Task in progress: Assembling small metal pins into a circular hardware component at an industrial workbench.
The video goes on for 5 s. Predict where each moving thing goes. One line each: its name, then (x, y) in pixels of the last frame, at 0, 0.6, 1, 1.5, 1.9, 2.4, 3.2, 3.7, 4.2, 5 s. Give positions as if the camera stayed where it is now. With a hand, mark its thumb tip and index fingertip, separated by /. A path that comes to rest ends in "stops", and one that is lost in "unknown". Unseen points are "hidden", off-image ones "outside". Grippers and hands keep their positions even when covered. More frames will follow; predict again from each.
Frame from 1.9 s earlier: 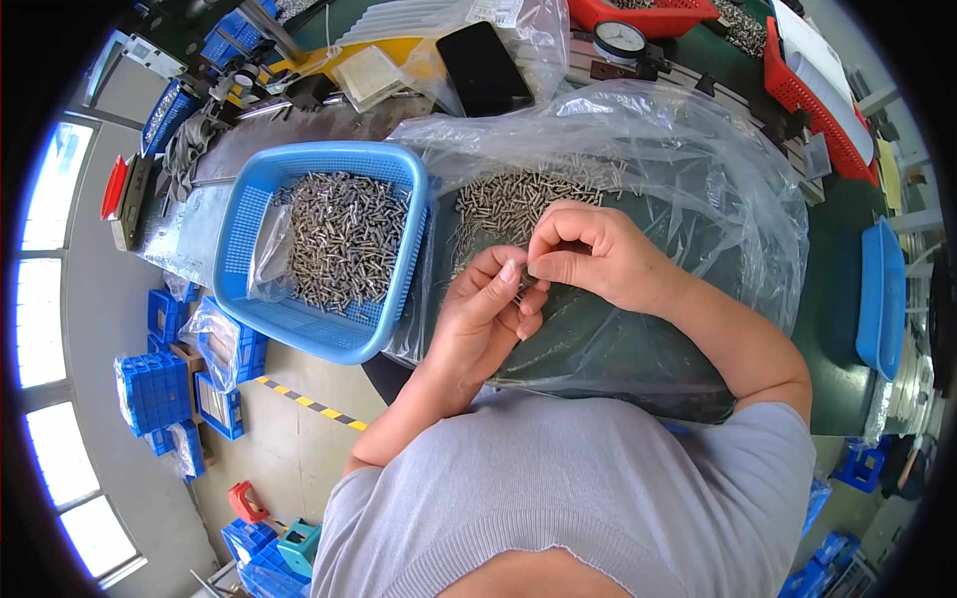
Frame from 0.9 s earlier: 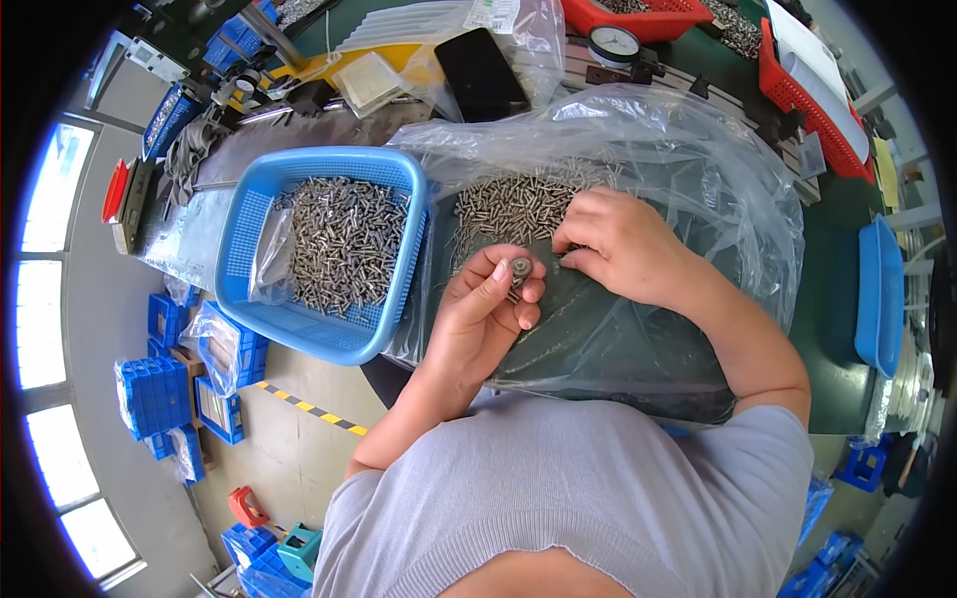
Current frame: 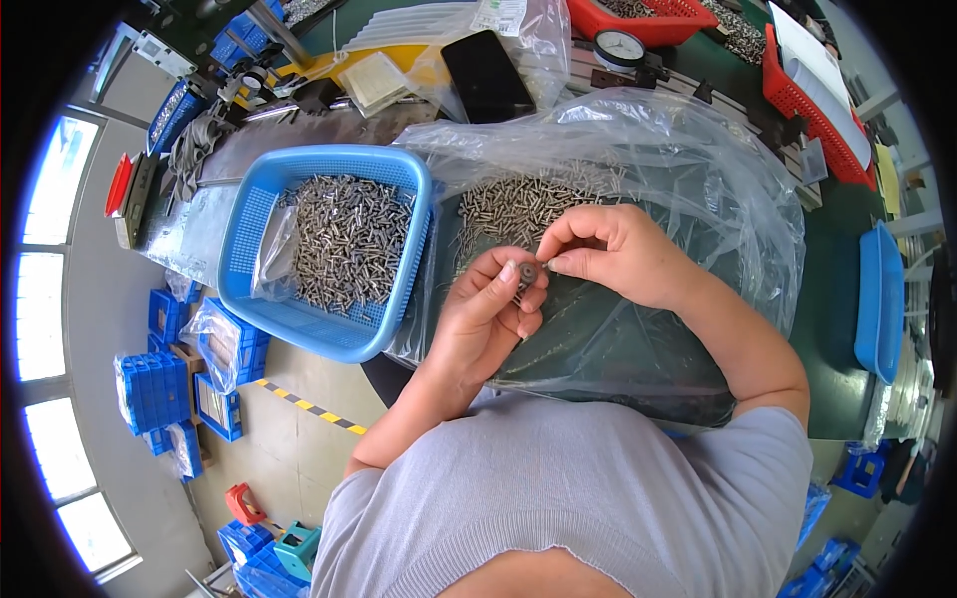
small metal pin: hidden hidden hidden hidden (558, 262) (535, 276) hidden hidden hidden hidden
right hand: (555, 265)/(549, 260) (546, 275)/(548, 269) (536, 289)/(539, 267) (579, 252)/(579, 239) (576, 256)/(575, 246) (546, 277)/(552, 270) (606, 263)/(608, 243) (565, 253)/(571, 240) (564, 262)/(567, 246) (556, 253)/(559, 252)

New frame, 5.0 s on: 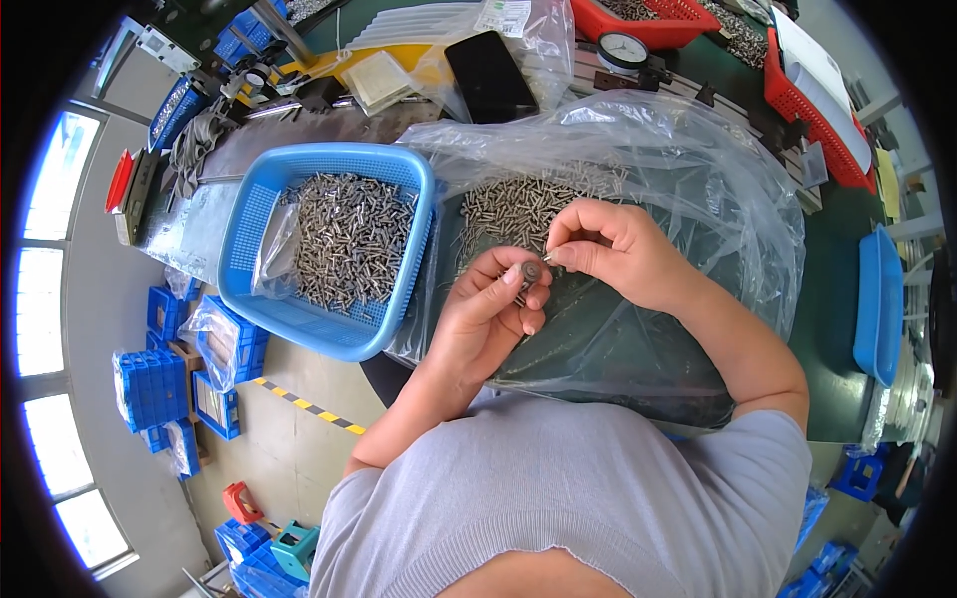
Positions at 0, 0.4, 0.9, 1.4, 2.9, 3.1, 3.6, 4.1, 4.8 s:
small metal pin: hidden hidden hidden hidden hidden hidden (564, 253) (547, 264) hidden
left hand: (513, 266)/(530, 262) (518, 265)/(534, 261) (511, 262)/(533, 265) (493, 259)/(517, 256) (515, 265)/(540, 267) (516, 263)/(542, 263) (507, 262)/(528, 257) stops
right hand: (559, 253)/(562, 252) (548, 272)/(552, 262) (545, 282)/(550, 264) (557, 262)/(551, 254) (544, 281)/(540, 264) (550, 268)/(550, 255) (585, 256)/(579, 244) (556, 263)/(565, 256) (535, 293)/(533, 271)

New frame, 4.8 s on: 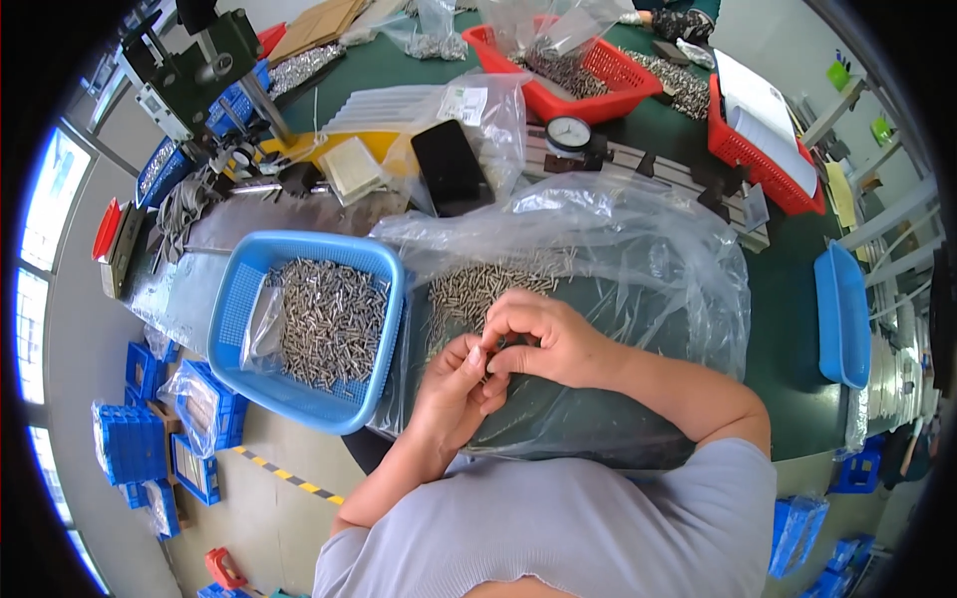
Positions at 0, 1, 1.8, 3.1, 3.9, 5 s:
small round metal ring: (490, 357) (481, 346) (504, 360) (309, 301) (468, 349) (497, 362)
left hand: (473, 345)/(491, 352) (461, 339)/(487, 332) (489, 351)/(503, 350) (291, 301)/(307, 283) (448, 337)/(478, 335) (479, 350)/(504, 350)
right hand: (497, 365)/(494, 346) (526, 333)/(520, 322) (509, 360)/(510, 344) (517, 344)/(518, 337) (517, 325)/(520, 316) (524, 316)/(524, 297)

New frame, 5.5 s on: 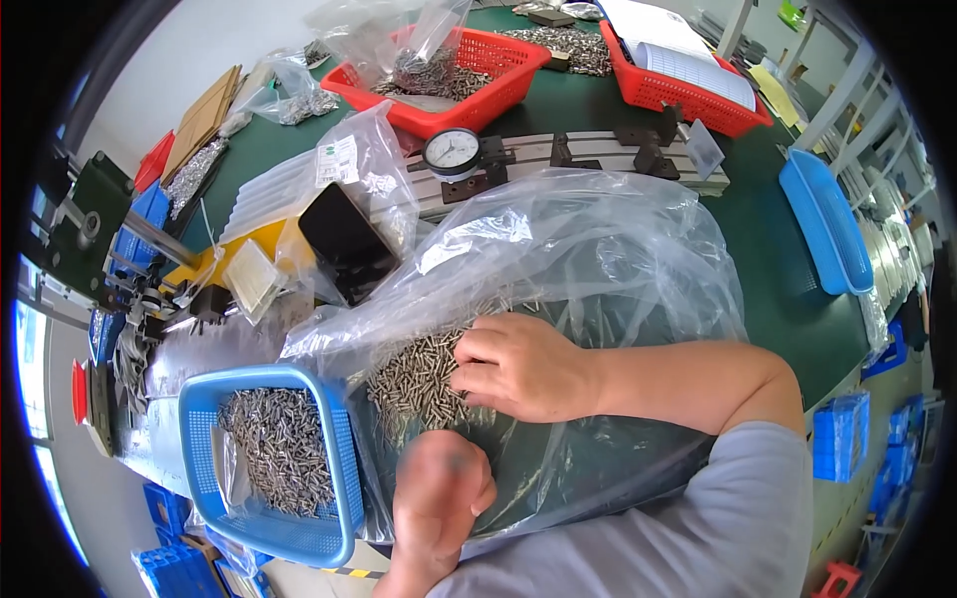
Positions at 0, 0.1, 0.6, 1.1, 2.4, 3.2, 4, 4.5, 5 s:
small round metal ring: (455, 462) (453, 460) (454, 448) (456, 444) (448, 443) (462, 447) (433, 441) (456, 444) (459, 450)
small metal pin: hidden hidden (456, 397) (462, 434) hidden hidden hidden hidden hidden
small metal pin: hidden hidden hidden hidden hidden hidden (464, 412) (460, 439) hidden
left hand: (431, 457)/(459, 443) (430, 455)/(455, 439) (437, 458)/(448, 432) (435, 445)/(453, 430) (421, 443)/(444, 418) (442, 441)/(464, 436) (405, 446)/(426, 427) (432, 444)/(453, 432) (436, 447)/(455, 434)
right hand: (476, 404)/(464, 386) (475, 403)/(469, 387) (474, 391)/(461, 388) (472, 427)/(467, 423) (491, 399)/(483, 395) (467, 452)/(467, 433) (482, 404)/(474, 395) (470, 435)/(467, 432) (471, 447)/(461, 434)

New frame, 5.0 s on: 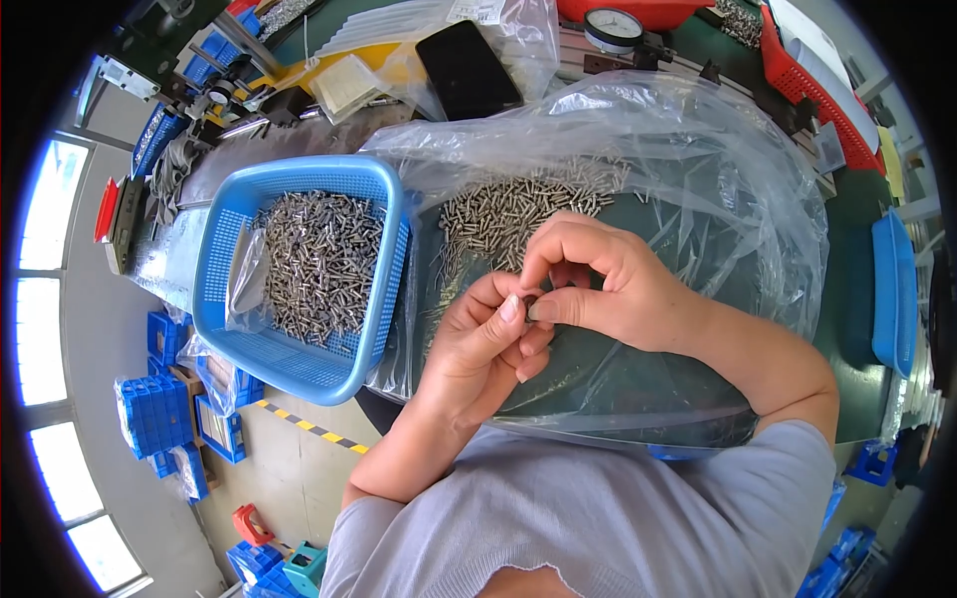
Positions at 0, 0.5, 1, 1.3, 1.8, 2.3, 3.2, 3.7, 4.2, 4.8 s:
small round metal ring: (528, 308) (495, 289) (512, 299) (522, 304) (529, 312) (513, 291) (532, 305) (531, 310) (521, 293) (531, 305)
small metal pin: hidden (535, 280) (529, 277) (531, 300) hidden hidden hidden hidden hidden hidden
small metal pin: hidden hidden hidden hidden hidden (550, 260) (540, 299) hidden hidden hidden
small metal pin: hidden hidden hidden hidden hidden hidden hidden hidden (570, 252) (553, 288)
left hand: (506, 294)/(529, 290) (461, 278)/(504, 268) (483, 291)/(510, 278) (495, 292)/(519, 285) (511, 299)/(531, 301) (483, 281)/(514, 277) (510, 292)/(529, 290) (507, 293)/(533, 296) (496, 285)/(524, 279) (510, 294)/(532, 289)
right hand: (541, 309)/(538, 291) (550, 269)/(553, 260) (553, 284)/(550, 269) (547, 297)/(545, 292) (539, 320)/(543, 301) (573, 261)/(570, 246) (552, 299)/(558, 292) (547, 316)/(542, 293) (589, 247)/(588, 237) (573, 285)/(577, 282)

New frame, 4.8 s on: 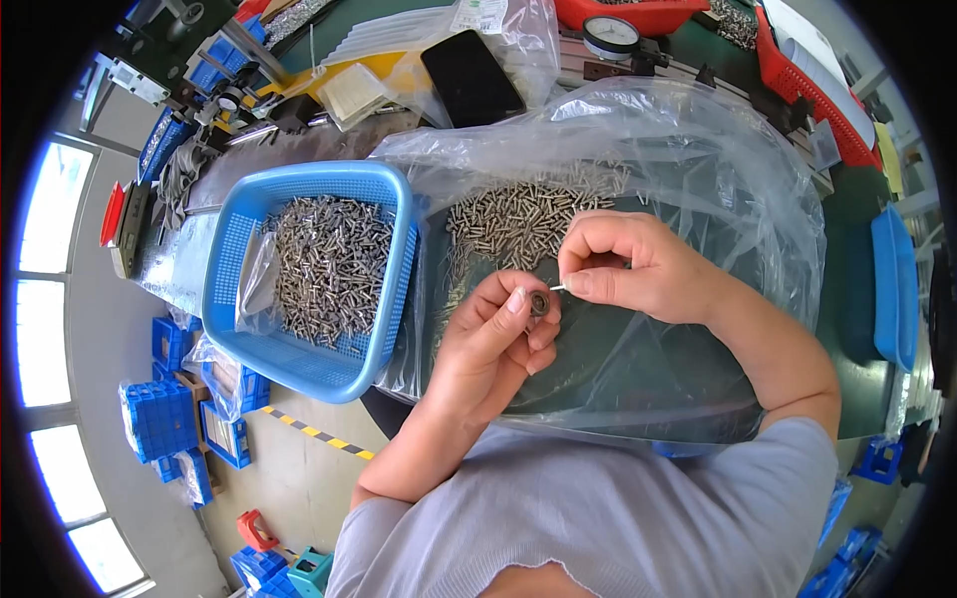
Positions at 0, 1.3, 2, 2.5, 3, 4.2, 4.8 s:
small round metal ring: (537, 303) (542, 310) (497, 297) (505, 300) (525, 311) (462, 302) (476, 307)
small metal pin: hidden hidden hidden (545, 273) (531, 306) hidden hidden
left hand: (516, 293)/(537, 289) (528, 300)/(546, 305) (462, 280)/(501, 274) (465, 286)/(503, 277) (493, 287)/(527, 287) (428, 281)/(475, 286) (439, 286)/(486, 288)
right hand: (577, 284)/(580, 281) (554, 317)/(549, 295) (548, 278)/(521, 258) (562, 273)/(563, 262) (550, 308)/(546, 300) (540, 294)/(516, 277) (559, 283)/(556, 264)

